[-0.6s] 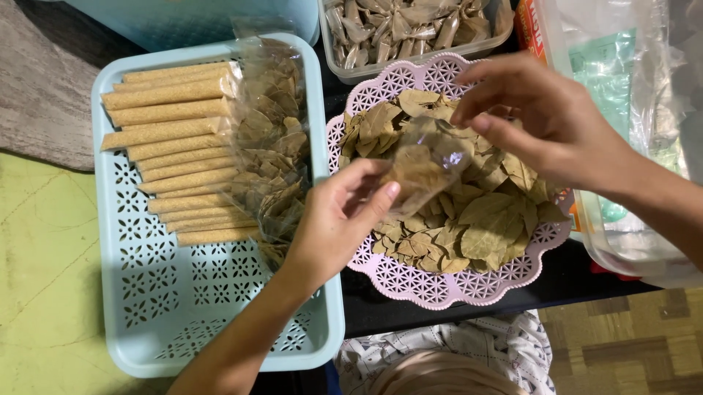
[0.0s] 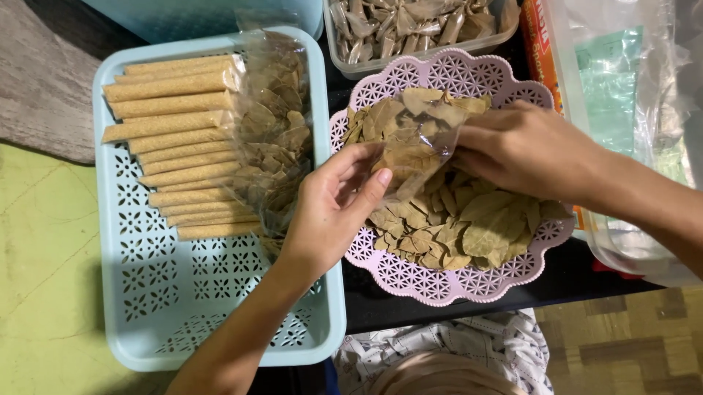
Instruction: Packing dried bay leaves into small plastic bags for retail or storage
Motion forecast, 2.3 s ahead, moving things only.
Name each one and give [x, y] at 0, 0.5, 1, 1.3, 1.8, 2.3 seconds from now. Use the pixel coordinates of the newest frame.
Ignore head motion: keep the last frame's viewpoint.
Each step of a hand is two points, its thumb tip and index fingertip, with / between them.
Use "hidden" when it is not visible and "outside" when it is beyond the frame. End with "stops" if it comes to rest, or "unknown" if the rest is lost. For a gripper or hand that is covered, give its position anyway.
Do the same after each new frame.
small clear plastic bag of bay leaves: [414, 156] [410, 156] [411, 156] [415, 167] [418, 174] [418, 175]
small bunch of dried bay leaves: hidden hidden [450, 129] [479, 92] [548, 80] [557, 73]
left hand: [387, 179]/[392, 151] [392, 183]/[390, 160] [385, 180]/[385, 150] [394, 191]/[399, 171] [400, 196]/[408, 171] [401, 196]/[409, 169]
right hand: [459, 155]/[439, 138] [472, 144]/[457, 130] [470, 134]/[467, 126] [504, 91]/[496, 87] [574, 70]/[578, 61] [589, 61]/[590, 51]

